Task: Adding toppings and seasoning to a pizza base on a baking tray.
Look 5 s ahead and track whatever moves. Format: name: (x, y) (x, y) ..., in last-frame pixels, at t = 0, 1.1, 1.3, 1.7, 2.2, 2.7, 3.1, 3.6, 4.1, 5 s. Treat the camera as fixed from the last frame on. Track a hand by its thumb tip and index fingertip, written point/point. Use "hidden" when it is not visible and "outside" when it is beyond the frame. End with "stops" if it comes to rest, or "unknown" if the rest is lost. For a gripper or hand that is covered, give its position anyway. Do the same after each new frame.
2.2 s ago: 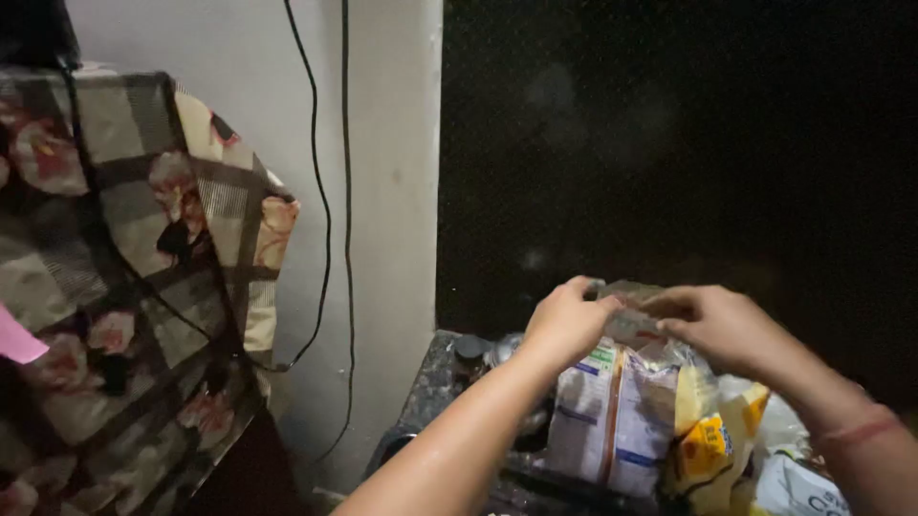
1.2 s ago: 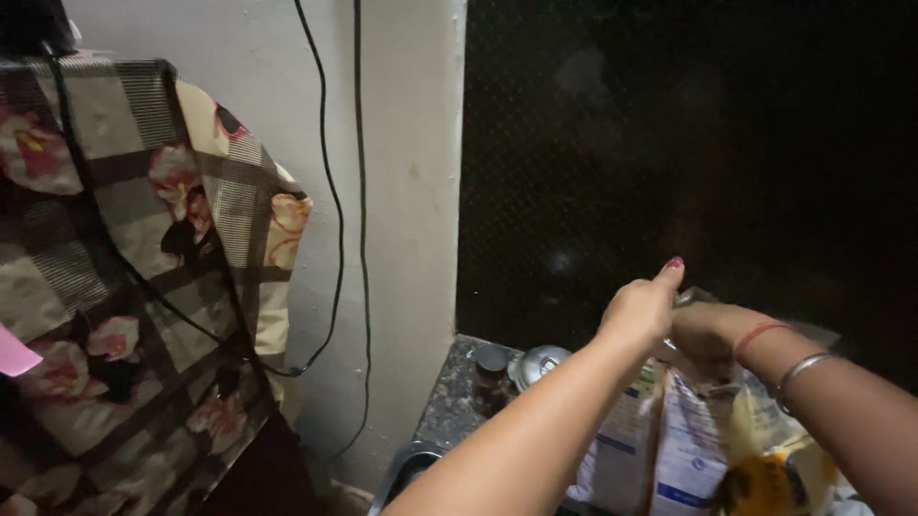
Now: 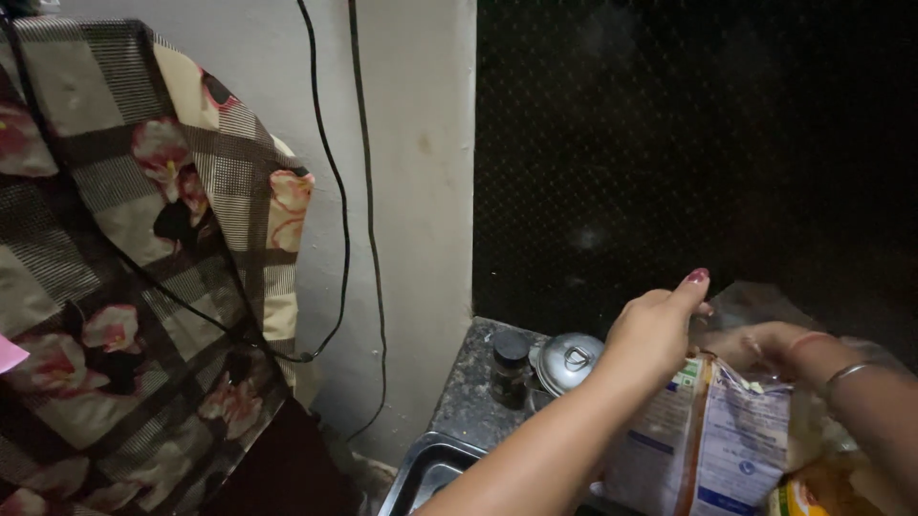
clear plastic cheese bag: (760, 318) (773, 340) (763, 338) (762, 324) (786, 356) stops
handful of grated cheese: hidden hidden hidden hidden (752, 332) outside outside outside outside outside
left hand: (700, 273)/(704, 318) (671, 298)/(676, 336) (647, 295)/(657, 331) (615, 306)/(633, 338) (602, 338)/(631, 374) (483, 495)/(516, 501) outside outside outside outside
right hand: (719, 362)/(726, 374) (681, 344)/(678, 357) (679, 348)/(674, 356) (688, 354)/(673, 364) (718, 332)/(735, 361) outside outside outside outside outside

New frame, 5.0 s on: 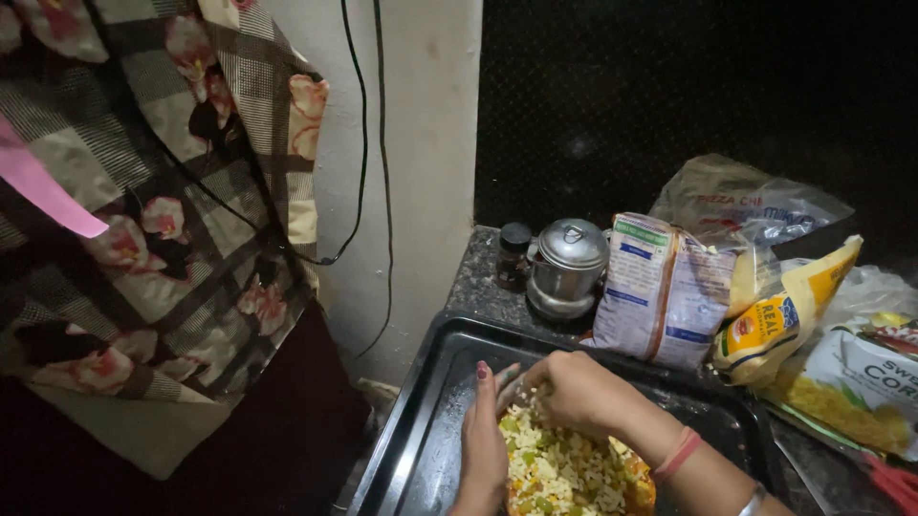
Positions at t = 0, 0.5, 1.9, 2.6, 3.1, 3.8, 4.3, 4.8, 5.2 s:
clear plastic cheese bag: (746, 212) (746, 212) (759, 219) (729, 251) (758, 239) (755, 242) (754, 210) (741, 226) (756, 229)
handful of grated cheese: hidden hidden hidden hidden hidden hidden hidden (707, 239) (749, 267)
left hand: (475, 366)/(521, 369) (498, 351)/(539, 361) (685, 168)/(742, 194) (682, 156)/(718, 173) (685, 151)/(726, 172) (667, 159)/(709, 181) (635, 174)/(677, 194) (578, 215)/(625, 230) (532, 323)/(563, 340)
right hand: (538, 409)/(526, 389) (568, 403)/(558, 382) (775, 189)/(771, 192) (697, 265)/(686, 258) (716, 297)/(704, 285) (719, 295)/(707, 272) (666, 249)/(661, 253) (693, 237)/(682, 252) (716, 244)/(720, 271)

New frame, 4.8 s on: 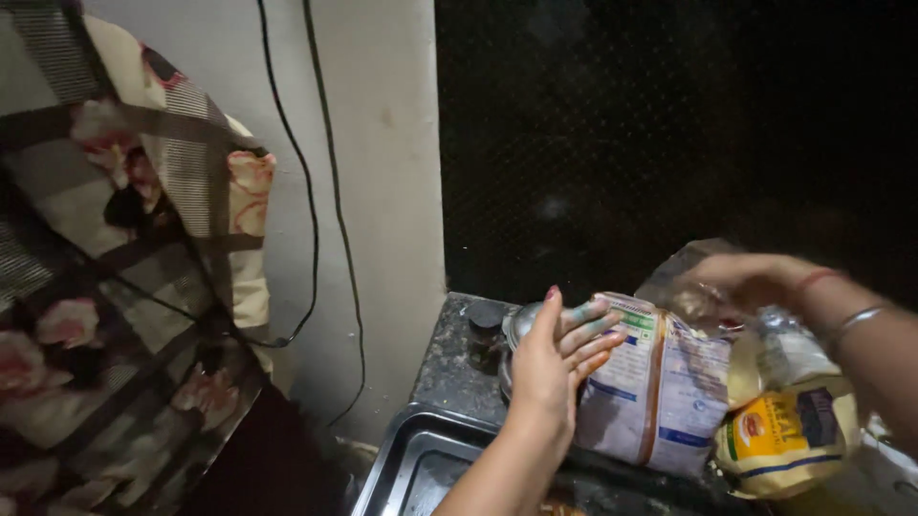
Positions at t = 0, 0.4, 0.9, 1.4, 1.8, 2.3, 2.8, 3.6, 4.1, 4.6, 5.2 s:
clear plastic cheese bag: (732, 298) (749, 320) stops
handful of grated cheese: (696, 302) (742, 347) (563, 505) (592, 515) outside outside outside outside outside outside hidden
left hand: (549, 294)/(603, 308) (504, 407)/(541, 424) (532, 442)/(564, 478) (564, 447)/(585, 490) (598, 461)/(610, 512) (597, 466)/(615, 515) (531, 470)/(579, 497) outside outside outside outside
right hand: (680, 300)/(670, 314) (704, 322)/(711, 347) outside/(560, 506) outside outside outside outside outside outside outside outside

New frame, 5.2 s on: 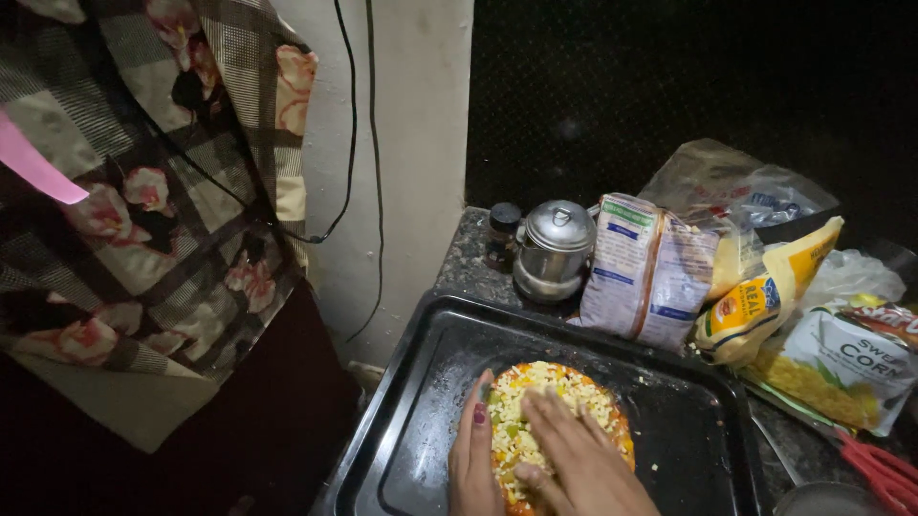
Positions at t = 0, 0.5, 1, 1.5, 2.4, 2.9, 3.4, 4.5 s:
left hand: (474, 410)/(483, 376) (472, 405)/(484, 377) (462, 358)/(488, 340) (448, 336)/(488, 322) (476, 396)/(474, 388) (548, 417)/(536, 391) (682, 267)/(679, 259) (713, 170)/(719, 181)
right hand: (519, 466)/(530, 398) (538, 439)/(544, 380) (593, 405)/(574, 368) (545, 415)/(548, 401) (610, 431)/(597, 410) (580, 435)/(575, 408) (775, 200)/(765, 190) (683, 257)/(678, 255)

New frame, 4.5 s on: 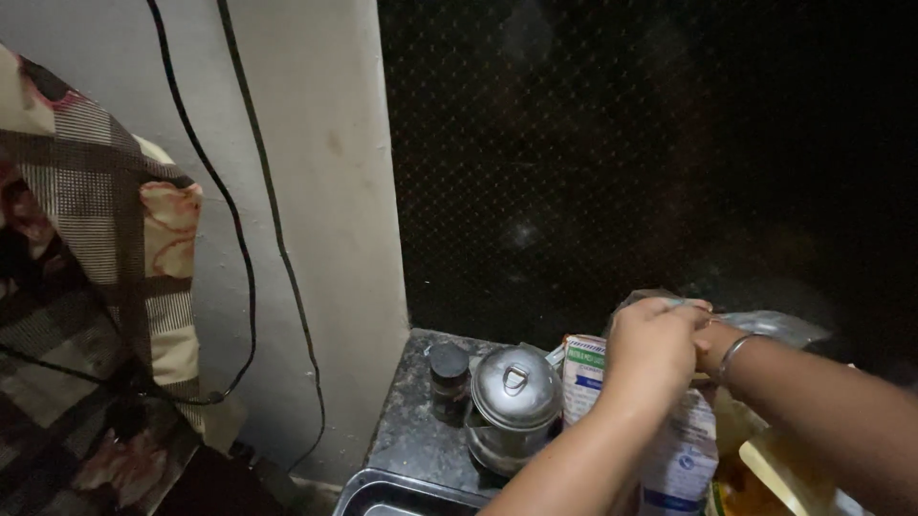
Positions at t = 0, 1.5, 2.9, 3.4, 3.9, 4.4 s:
clear plastic cheese bag: (717, 324) (726, 347) stops
handful of grated cheese: hidden (732, 295) outside outside outside outside
left hand: (695, 309)/(703, 317) (517, 442)/(542, 435) outside outside outside outside
right hand: (663, 353)/(657, 348) (714, 302)/(702, 314) outside outside outside outside

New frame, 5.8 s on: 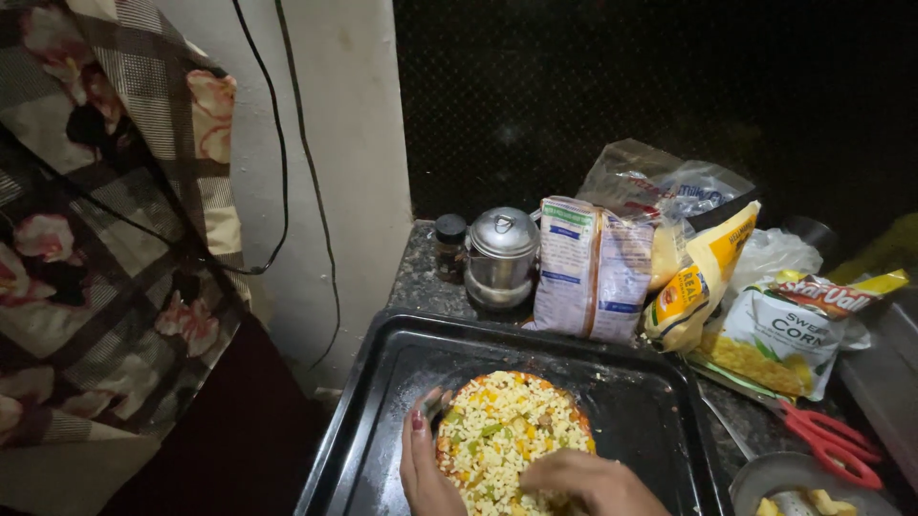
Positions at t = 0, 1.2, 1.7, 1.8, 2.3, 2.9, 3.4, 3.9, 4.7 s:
left hand: (410, 417)/(438, 391) (407, 405)/(437, 378) (490, 424)/(486, 383) (466, 406)/(474, 368) (437, 352)/(475, 342) (486, 367)/(475, 356) (498, 400)/(505, 388) (453, 384)/(468, 369) (490, 487)/(476, 400)
right hand: (560, 501)/(538, 476) (600, 451)/(571, 425) (524, 447)/(523, 392) (518, 446)/(516, 388) (516, 426)/(506, 378) (538, 404)/(533, 377) (581, 458)/(580, 437) (526, 483)/(523, 467) (551, 437)/(542, 425)

